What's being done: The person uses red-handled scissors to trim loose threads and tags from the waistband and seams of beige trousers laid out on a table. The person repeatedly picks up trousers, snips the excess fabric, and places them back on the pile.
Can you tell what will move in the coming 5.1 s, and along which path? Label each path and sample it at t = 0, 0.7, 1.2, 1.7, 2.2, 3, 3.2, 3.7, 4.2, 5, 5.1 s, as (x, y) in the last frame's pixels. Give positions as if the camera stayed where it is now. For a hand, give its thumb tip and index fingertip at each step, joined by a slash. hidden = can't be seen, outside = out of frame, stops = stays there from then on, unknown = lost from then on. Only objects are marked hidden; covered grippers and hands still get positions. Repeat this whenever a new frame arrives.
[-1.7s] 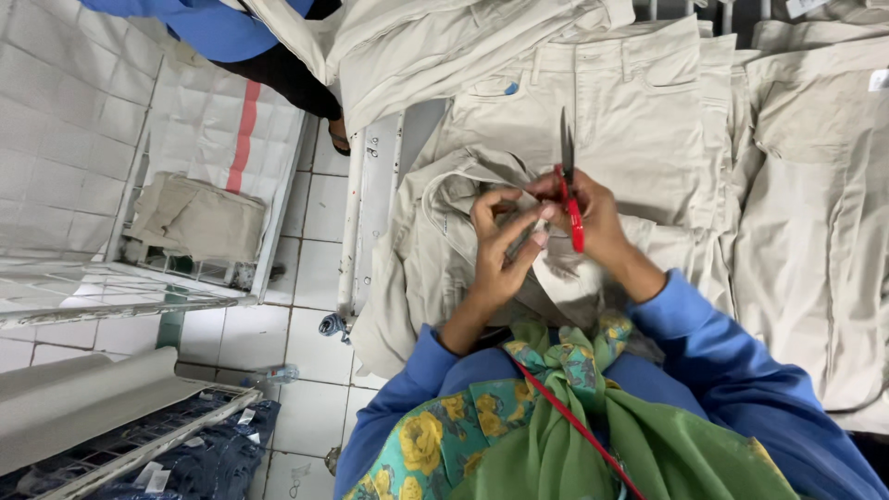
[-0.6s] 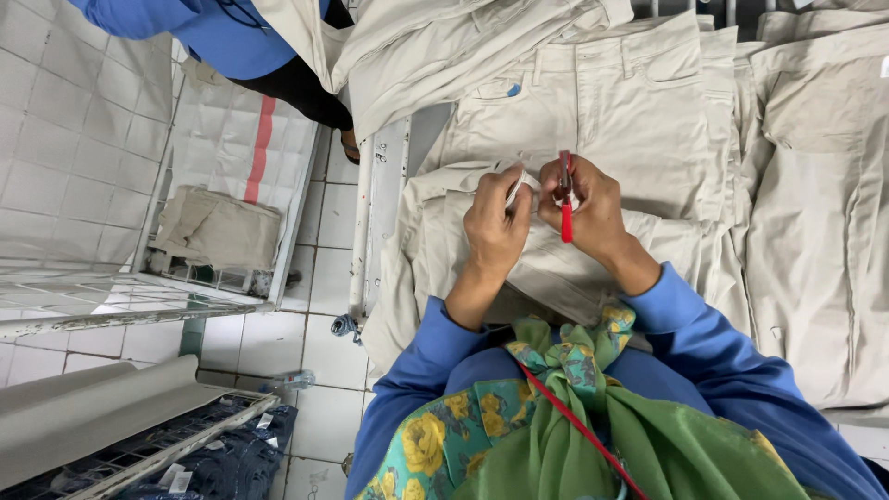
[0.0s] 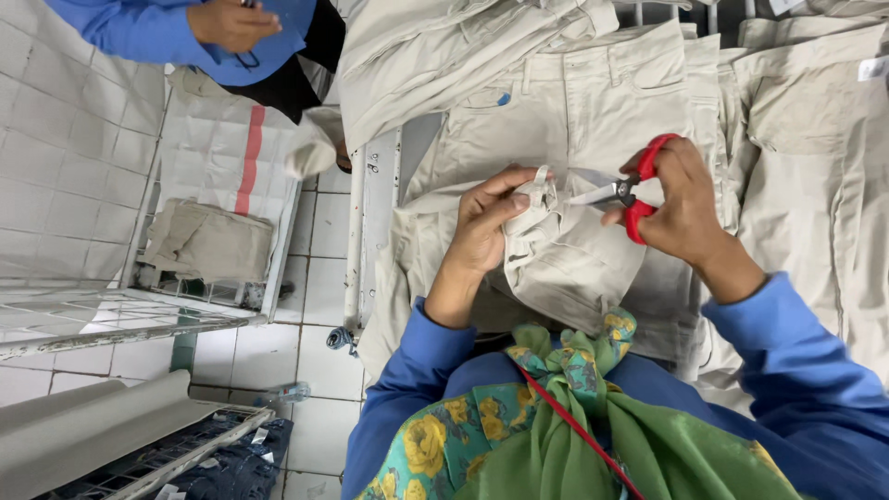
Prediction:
red-handled scissors: (625, 189) (619, 191) (626, 151) (675, 155) (598, 253) (704, 322) (735, 255) (654, 211) (618, 153) (631, 164) (633, 161)
beige trousers: (535, 257) (536, 260) (527, 255) (549, 236) (565, 216) (547, 274) stops
beige trousers with blue sticker: (576, 125) (576, 125) (576, 125) (576, 125) (576, 125) (576, 125) (576, 125) (583, 128) (590, 104) (609, 131) (604, 132)
left hand: (529, 199)/(545, 173) (533, 214)/(543, 186) (571, 257)/(586, 196) (588, 110)/(568, 109) (593, 36)/(566, 51) (504, 313)/(518, 313) (510, 161)/(534, 153) (512, 80)/(515, 72) (544, 158)/(563, 148) (573, 193)/(583, 186) (579, 182)/(585, 174)
right hand: (599, 210)/(634, 169) (605, 186)/(655, 186) (589, 187)/(597, 165) (614, 181)/(642, 169) (586, 275)/(616, 252) (697, 343)/(680, 323) (694, 281)/(717, 272) (621, 237)/(632, 227) (568, 176)/(588, 168) (581, 186)/(595, 179) (584, 182)/(597, 172)

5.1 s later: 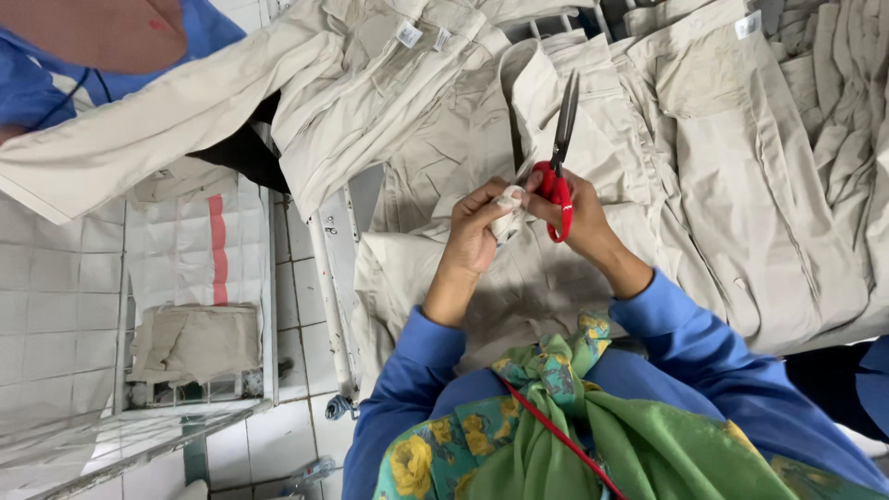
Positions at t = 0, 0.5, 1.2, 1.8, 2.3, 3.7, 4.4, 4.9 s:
red-handled scissors: (557, 167) (561, 184) (592, 168) (602, 145) (563, 164) (600, 189) (550, 196) (515, 201)
beige trousers with blue sticker: (507, 160) (468, 161) (474, 140) (524, 126) (517, 127) (448, 201) (450, 207) (442, 230)
left hand: (513, 199)/(517, 191) (502, 217)/(497, 183) (399, 132)/(408, 106) (499, 110)/(487, 88) (515, 149)/(519, 135) (527, 232)/(538, 196) (477, 195)/(472, 177) (482, 207)/(477, 194)
right hand: (520, 197)/(529, 185) (581, 195)/(582, 168) (574, 182)/(616, 186) (576, 158)/(591, 159) (530, 171)/(546, 163) (575, 207)/(638, 190) (510, 219)/(521, 205) (496, 220)/(505, 207)

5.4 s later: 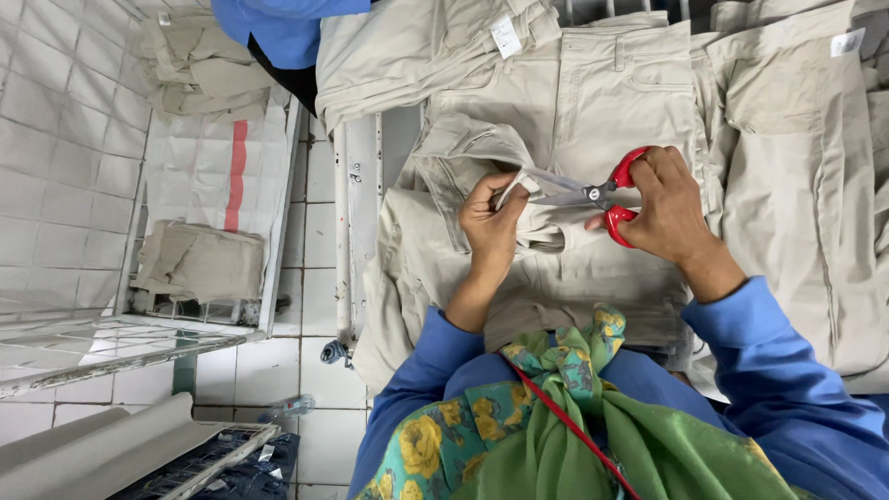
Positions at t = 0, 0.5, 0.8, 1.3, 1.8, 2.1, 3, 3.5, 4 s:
red-handled scissors: (601, 193) (596, 187) (591, 196) (595, 199) (643, 186) (641, 188) (543, 270) (547, 199) (572, 168)
beige trousers with blue sticker: (511, 194) (510, 198) (514, 197) (519, 197) (539, 203) (542, 205) (538, 229) (522, 240) (529, 242)
left hand: (522, 184)/(517, 172) (533, 190)/(528, 195) (527, 184)/(523, 172) (542, 197)/(550, 184) (548, 198)/(559, 167) (538, 206)/(552, 176) (458, 229)/(476, 231) (489, 194)/(483, 179) (527, 209)/(531, 196)
right hand: (589, 205)/(619, 180) (589, 196)/(635, 180) (549, 212)/(566, 188) (576, 196)/(579, 193) (613, 210)/(644, 175) (648, 204)/(675, 175) (510, 287)/(516, 260) (514, 210)/(525, 196) (542, 198)/(547, 185)

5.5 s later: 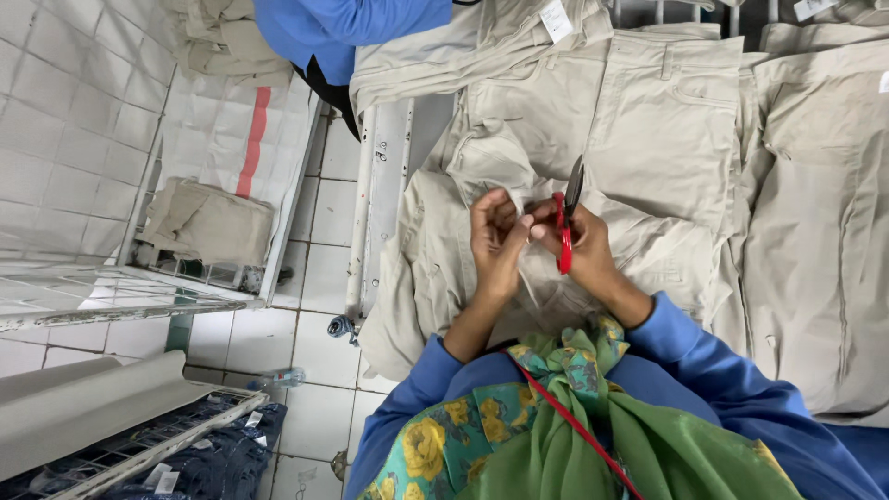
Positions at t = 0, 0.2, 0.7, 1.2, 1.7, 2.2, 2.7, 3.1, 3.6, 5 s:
red-handled scissors: (567, 215) (598, 201) (593, 193) (636, 204) (620, 194) (573, 186) (590, 266) (566, 202) (607, 181) (585, 307)
beige trousers with blue sticker: (542, 243) (545, 245) (546, 249) (544, 243) (543, 246) (539, 240) (546, 232) (548, 249) (549, 257) (573, 239)
left hand: (516, 215)/(502, 195) (518, 198)/(514, 183) (543, 205)/(549, 194) (542, 216)/(550, 181) (550, 231)/(551, 200) (532, 242)/(539, 191) (525, 180)/(529, 182) (539, 205)/(538, 191) (556, 215)/(566, 206) (479, 140)/(500, 90)
right hand: (532, 229)/(537, 212) (544, 212)/(558, 203) (564, 205)/(573, 195) (609, 223)/(656, 181) (601, 204)/(655, 177) (547, 208)/(564, 182) (555, 264)/(564, 250) (554, 210)/(572, 202) (577, 201)/(581, 190) (569, 321)/(568, 294)

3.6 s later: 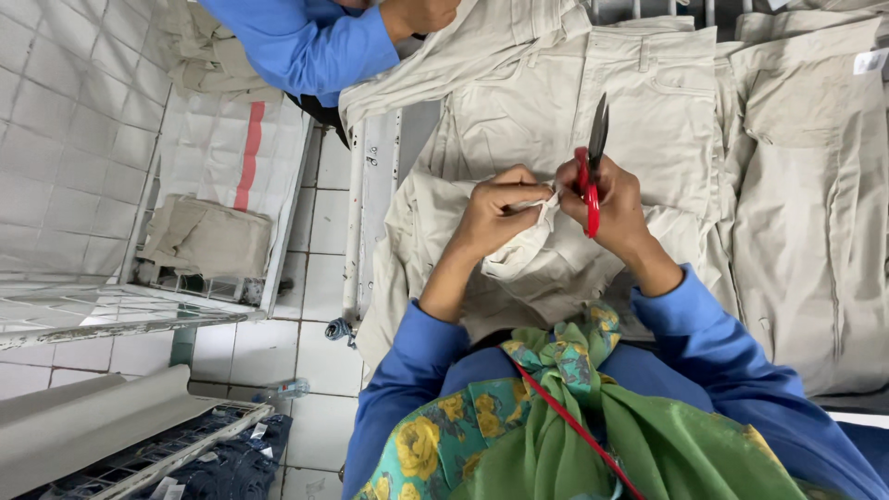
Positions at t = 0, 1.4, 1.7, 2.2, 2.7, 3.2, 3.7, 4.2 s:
red-handled scissors: (592, 169) (579, 297) (570, 299) (857, 64) (827, 57) (702, 310) (644, 173) (637, 179)
beige trousers with blue sticker: (542, 250) (565, 231) (579, 229) (603, 112) (595, 110) (544, 261) (561, 249) (561, 249)
left hand: (543, 205)/(551, 195) (465, 137)/(483, 87) (466, 112)/(481, 69) (471, 3)/outside (468, 16)/outside (498, 326)/(496, 328) (527, 76)/(543, 45) (541, 57)/(544, 56)
right hand: (564, 191)/(567, 180) (563, 311)/(562, 286) (575, 319)/(577, 312) (791, 94)/(827, 72) (785, 66)/(811, 51) (701, 339)/(684, 327) (615, 198)/(618, 187) (605, 196)/(610, 187)

